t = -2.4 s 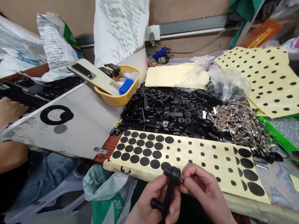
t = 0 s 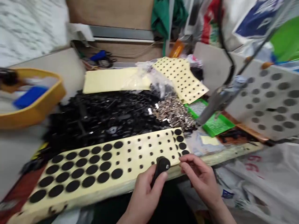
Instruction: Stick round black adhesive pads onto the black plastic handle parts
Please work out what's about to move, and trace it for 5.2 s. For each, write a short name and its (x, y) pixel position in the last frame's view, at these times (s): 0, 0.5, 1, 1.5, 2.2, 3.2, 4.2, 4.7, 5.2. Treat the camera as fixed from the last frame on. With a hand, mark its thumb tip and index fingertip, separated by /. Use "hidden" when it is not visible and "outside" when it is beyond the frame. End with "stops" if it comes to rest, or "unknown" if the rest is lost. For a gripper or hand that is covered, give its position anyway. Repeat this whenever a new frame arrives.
black plastic crank handle: (160, 170) (138, 180) (138, 180) (138, 177) (140, 178) (139, 179) (139, 185) (130, 186) (134, 184)
metal tab with black round hub: (167, 166) (145, 175) (144, 175) (143, 173) (146, 176) (145, 177) (147, 183) (135, 179) (138, 176)
left hand: (166, 171)/(164, 181) (137, 182)/(139, 191) (137, 183)/(138, 191) (139, 182)/(138, 191) (139, 185)/(139, 191) (139, 184)/(139, 191) (139, 190)/(139, 201) (136, 187)/(138, 196) (140, 184)/(134, 197)
right hand: (181, 163)/(179, 162) (144, 176)/(146, 180) (143, 174)/(147, 182) (144, 174)/(148, 181) (144, 177)/(152, 181) (141, 182)/(148, 180) (143, 184)/(142, 183) (139, 184)/(135, 177) (141, 174)/(136, 178)

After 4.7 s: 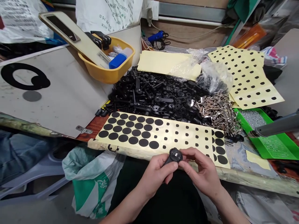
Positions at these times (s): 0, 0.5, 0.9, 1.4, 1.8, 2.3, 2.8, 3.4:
metal tab with black round hub: (178, 156) (180, 155) (179, 156) (179, 156) (179, 156) (181, 158) (182, 160) (176, 153)
left hand: (179, 162)/(177, 170) (178, 162)/(172, 169) (175, 161)/(171, 169) (173, 162)/(168, 170) (174, 162)/(169, 170) (170, 163)/(170, 169) (173, 163)/(170, 171) (173, 159)/(176, 168)
right hand: (181, 161)/(179, 154) (186, 154)/(181, 155) (183, 156)/(180, 160) (182, 156)/(183, 163) (182, 156)/(182, 162) (177, 159)/(177, 154) (179, 159)/(179, 155) (181, 154)/(178, 151)

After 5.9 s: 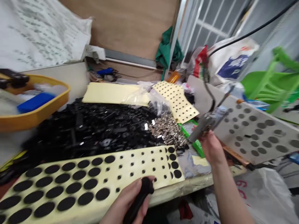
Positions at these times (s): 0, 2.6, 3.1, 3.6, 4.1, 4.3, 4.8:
black plastic crank handle: (140, 199) (138, 193) (140, 193) stops
gray corded electric screwdriver: (205, 126) (198, 148) (171, 148) (139, 153) (140, 153) (138, 154) (137, 155)
left hand: (143, 176)/(154, 178) (146, 182)/(143, 176) (146, 182)/(143, 176) (145, 181)/(145, 176) (147, 181)/(146, 177) stops
right hand: (213, 130)/(202, 128) (210, 139)/(189, 141) (177, 149)/(171, 146) (171, 167)/(157, 158) (169, 173)/(155, 159) (164, 175)/(152, 162) (162, 173)/(151, 162)

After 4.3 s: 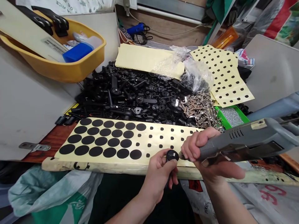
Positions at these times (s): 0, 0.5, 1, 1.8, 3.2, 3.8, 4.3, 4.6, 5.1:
black plastic crank handle: (170, 165) (171, 165) (170, 164) (185, 143) (230, 150) (229, 151) (223, 151) (225, 152) (226, 152)
metal tab with black round hub: (174, 155) (174, 155) (174, 155) (190, 141) (237, 149) (237, 151) (231, 151) (233, 152) (234, 152)
gray corded electric screwdriver: (241, 141) (241, 140) (241, 138) (296, 135) outside outside outside outside outside
left hand: (179, 159)/(176, 154) (180, 159)/(176, 154) (179, 160)/(176, 153) (195, 150)/(188, 136) (243, 155)/(238, 152) (239, 157)/(239, 157) (230, 156)/(234, 156) (232, 157)/(235, 156) (232, 157)/(235, 158)
right hand: (250, 179)/(203, 146) (245, 175)/(203, 146) (281, 181)/(209, 145) outside/(244, 137) unknown

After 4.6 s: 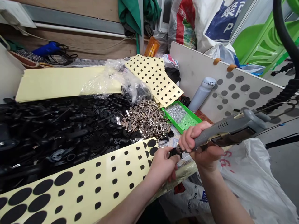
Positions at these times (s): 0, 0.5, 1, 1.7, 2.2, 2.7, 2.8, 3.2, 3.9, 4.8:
black plastic crank handle: (173, 155) (173, 155) (172, 157) (171, 164) (171, 155) stops
gray corded electric screwdriver: (223, 130) (225, 131) (225, 130) (220, 131) (221, 132) (216, 131) (215, 131) (217, 131) (217, 131) (210, 131)
left hand: (179, 157)/(181, 155) (179, 157)/(180, 157) (183, 154)/(182, 152) (181, 154)/(178, 158) (177, 154)/(177, 156) (175, 155)/(177, 156) (175, 156)/(176, 156) (175, 156)/(177, 157) (176, 155)/(176, 155) (172, 155)/(175, 155)
right hand: (223, 155)/(197, 137) (232, 160)/(198, 138) (234, 159)/(197, 136) (229, 164)/(195, 139) (216, 160)/(193, 141) (219, 160)/(191, 140) (221, 160)/(191, 140) (226, 165)/(192, 140) (230, 163)/(192, 139) (212, 159)/(187, 138)

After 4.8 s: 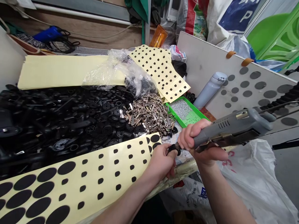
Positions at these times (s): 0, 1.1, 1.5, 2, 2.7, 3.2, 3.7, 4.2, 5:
black plastic crank handle: (172, 151) (161, 162) (154, 164) (147, 162) (148, 171) (148, 165) (147, 169) (149, 168) (133, 163)
metal tab with black round hub: (178, 148) (165, 158) (161, 164) (157, 159) (155, 160) (153, 158) (152, 159) (154, 160) (157, 158)
gray corded electric screwdriver: (225, 129) (199, 124) stops
left hand: (176, 151)/(179, 152) (166, 167)/(157, 143) (154, 174)/(148, 144) (152, 165)/(153, 151) (154, 166)/(156, 153) (152, 163)/(156, 156) (151, 162)/(153, 155) (155, 167)/(154, 152) (143, 159)/(134, 143)
right hand: (229, 161)/(196, 136) (172, 176)/(178, 169) (156, 169)/(152, 161) (157, 165)/(154, 156) (155, 160)/(153, 154) (151, 159)/(154, 159) (151, 160)/(153, 155) (156, 160)/(152, 162) (161, 156)/(162, 155)

